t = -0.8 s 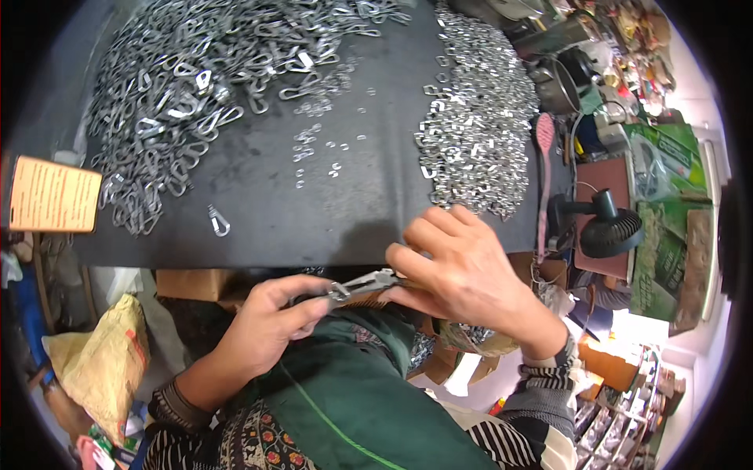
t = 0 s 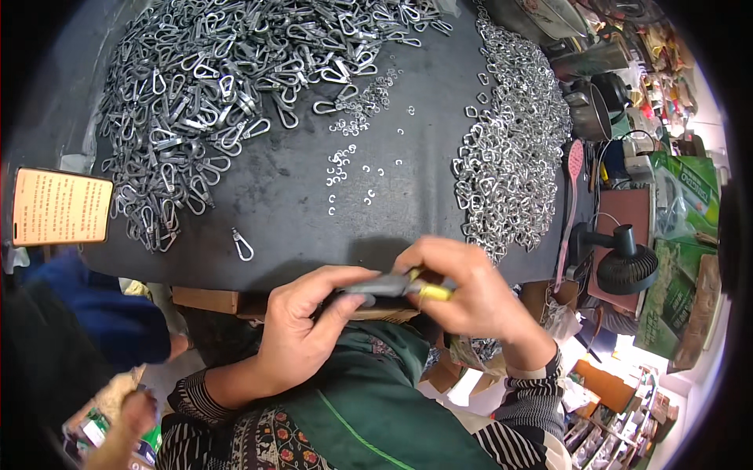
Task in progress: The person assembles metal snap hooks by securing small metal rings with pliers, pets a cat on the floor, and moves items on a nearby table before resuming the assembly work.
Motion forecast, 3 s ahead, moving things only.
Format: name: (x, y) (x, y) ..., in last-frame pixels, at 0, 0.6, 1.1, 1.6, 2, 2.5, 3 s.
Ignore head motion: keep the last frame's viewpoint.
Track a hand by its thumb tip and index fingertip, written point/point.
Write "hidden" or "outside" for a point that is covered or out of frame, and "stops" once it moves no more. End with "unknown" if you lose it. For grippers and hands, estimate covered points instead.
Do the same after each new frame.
needle-nose pliers with yellow handles: (402, 284) (452, 164) (435, 161) (430, 152) (436, 250) (422, 312) (477, 211)
metal snap hook with swivel eye: (341, 297) (345, 286) (356, 307) (370, 304) (369, 268) (353, 320) (335, 321)
left hand: (353, 297)/(364, 279) (340, 297)/(351, 285) (353, 314)/(363, 305) (364, 313)/(370, 300) (357, 275)/(372, 263) (345, 332)/(357, 311) (343, 329)/(349, 302)
right hand: (411, 289)/(403, 270) (450, 186)/(467, 165) (437, 173)/(449, 153) (440, 162)/(448, 142) (449, 260)/(458, 222) (433, 322)/(444, 298) (482, 222)/(488, 208)

